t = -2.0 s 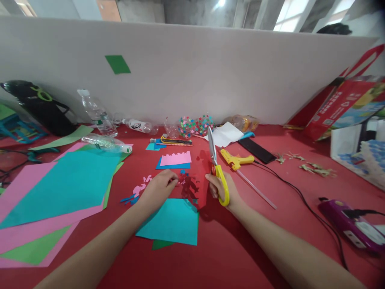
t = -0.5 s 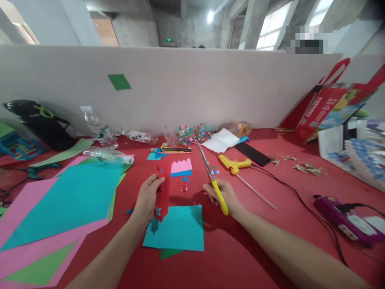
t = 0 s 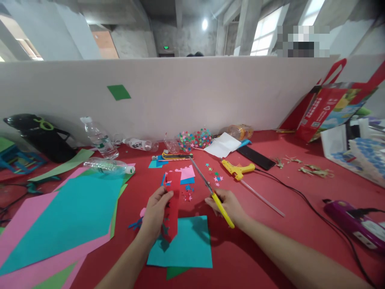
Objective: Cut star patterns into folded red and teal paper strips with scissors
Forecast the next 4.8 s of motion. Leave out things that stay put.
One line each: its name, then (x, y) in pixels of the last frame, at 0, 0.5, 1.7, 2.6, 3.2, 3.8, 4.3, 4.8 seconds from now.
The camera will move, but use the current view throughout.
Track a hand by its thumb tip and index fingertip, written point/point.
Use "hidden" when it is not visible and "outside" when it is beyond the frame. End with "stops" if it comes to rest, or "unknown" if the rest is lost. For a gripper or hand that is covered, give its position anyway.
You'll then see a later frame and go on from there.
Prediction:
yellow-handled scissors: (214, 194) (215, 193) (205, 195) (210, 213) (215, 213) (214, 222) stops
red paper strip with star cutouts: (172, 205) (178, 207) (169, 202) (166, 207) (165, 209) (167, 211) stops
left hand: (176, 191)/(176, 187) (184, 194)/(182, 194) (174, 189)/(175, 184) (168, 193)/(168, 190) (167, 196)/(168, 189) (167, 196)/(170, 194) (168, 198)/(170, 193) (167, 197)/(170, 197)
right hand: (203, 200)/(214, 204) (204, 199)/(214, 203) (199, 206)/(212, 207) (205, 225)/(219, 219) (207, 227)/(224, 223) (206, 238)/(224, 236) (207, 235)/(220, 241) (206, 236)/(218, 244)

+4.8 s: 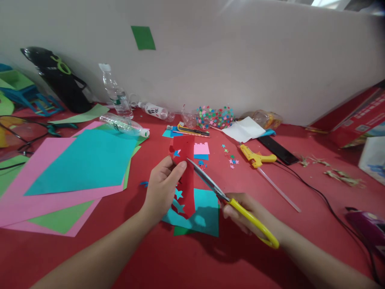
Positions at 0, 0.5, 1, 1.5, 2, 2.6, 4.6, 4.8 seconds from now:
red paper strip with star cutouts: (185, 177) (186, 178) (186, 178) (186, 178) (185, 181) (194, 173) (197, 174) (191, 180)
left hand: (187, 161)/(189, 162) (187, 162)/(189, 161) (186, 162)/(189, 160) (187, 162)/(189, 160) (186, 162)/(185, 161) (188, 162)/(188, 161) (188, 164)/(187, 171) (185, 162)/(182, 166)

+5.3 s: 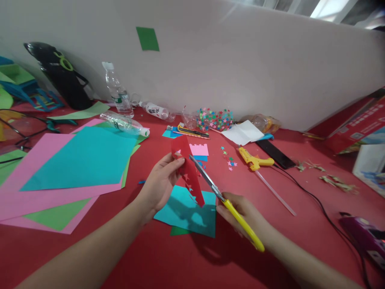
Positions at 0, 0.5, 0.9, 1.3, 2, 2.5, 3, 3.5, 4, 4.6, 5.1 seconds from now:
yellow-handled scissors: (223, 200) (224, 202) (226, 201) (226, 201) (225, 200) (226, 200) (236, 190) (223, 203) stops
red paper strip with star cutouts: (188, 170) (179, 177) (178, 180) (178, 181) (177, 181) (177, 180) (199, 160) (169, 164) (166, 163) stops
left hand: (184, 158)/(183, 155) (186, 159)/(187, 152) (188, 162)/(189, 157) (189, 163)/(190, 157) (190, 163)/(190, 158) (190, 163)/(190, 158) (204, 182)/(201, 180) (182, 159)/(186, 174) (182, 161)/(186, 174) stops
right hand: (213, 207)/(226, 214) (213, 211)/(225, 217) (217, 209)/(227, 218) (218, 208)/(228, 217) (216, 205)/(228, 215) (218, 206)/(228, 216) (228, 190)/(225, 211) (215, 210)/(223, 219) stops

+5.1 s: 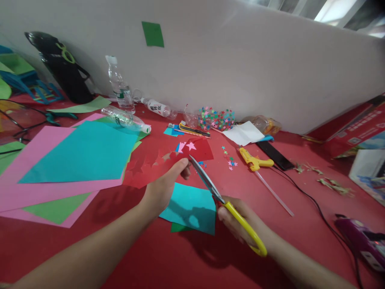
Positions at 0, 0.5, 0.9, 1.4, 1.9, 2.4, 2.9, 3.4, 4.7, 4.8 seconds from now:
yellow-handled scissors: (224, 202) (231, 191) (232, 192) (237, 182) (231, 189) (230, 197) (227, 204) (227, 204) (234, 192) (229, 195)
red paper strip with star cutouts: (168, 162) (181, 149) (174, 149) (185, 146) (184, 165) (186, 171) (189, 174) (190, 174) (197, 162) (189, 162)
left hand: (184, 160)/(187, 173) (190, 165)/(191, 165) (147, 128)/(167, 141) (163, 134)/(170, 139) (191, 161)/(190, 162) (193, 163)/(193, 161) (194, 162)/(197, 156) (195, 164)/(198, 157) (212, 183)/(210, 180) (203, 175)/(206, 178)
right hand: (218, 207)/(224, 219) (225, 195)/(228, 212) (228, 199)/(234, 209) (236, 188)/(238, 199) (228, 196)/(238, 203) (226, 206)/(227, 216) (219, 209)/(225, 225) (221, 209)/(227, 225) (227, 195)/(223, 213) (220, 201)/(222, 216)

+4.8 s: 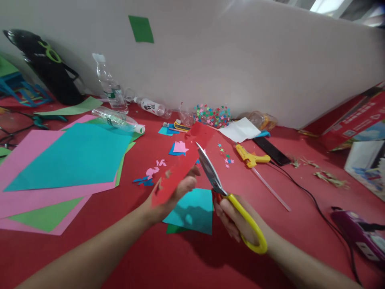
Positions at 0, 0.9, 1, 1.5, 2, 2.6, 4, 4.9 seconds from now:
yellow-handled scissors: (225, 194) (221, 203) (221, 204) (224, 202) (225, 202) (226, 200) (225, 201) (222, 204)
red paper strip with star cutouts: (182, 163) (156, 160) (154, 160) (152, 155) (157, 153) (165, 150) (169, 144) (165, 154)
left hand: (196, 176)/(200, 178) (178, 157)/(180, 165) (176, 156)/(179, 169) (178, 155)/(179, 173) (179, 157)/(178, 173) (182, 157)/(183, 166) (180, 158)/(179, 164) (182, 160)/(185, 170)
right hand: (216, 201)/(219, 216) (213, 212)/(222, 220) (213, 212)/(221, 220) (215, 212)/(223, 219) (216, 210)/(228, 218) (219, 207)/(227, 217) (217, 209)/(229, 219) (213, 211)/(219, 226)

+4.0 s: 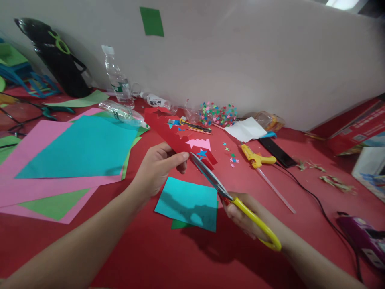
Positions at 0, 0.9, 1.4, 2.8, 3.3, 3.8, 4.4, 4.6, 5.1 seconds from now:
red paper strip with star cutouts: (178, 139) (173, 149) (172, 150) (175, 145) (185, 128) (187, 126) (200, 126) stops
left hand: (188, 154)/(187, 159) (190, 156)/(193, 166) (190, 157)/(194, 170) (187, 156)/(185, 166) (185, 152)/(186, 159) stops
right hand: (224, 206)/(234, 217) (220, 208)/(224, 223) (217, 208)/(225, 225) (225, 205)/(233, 216) (222, 208)/(229, 218) (220, 206)/(224, 216) (227, 212)/(226, 219) (227, 212)/(232, 222) (223, 209)/(235, 219)

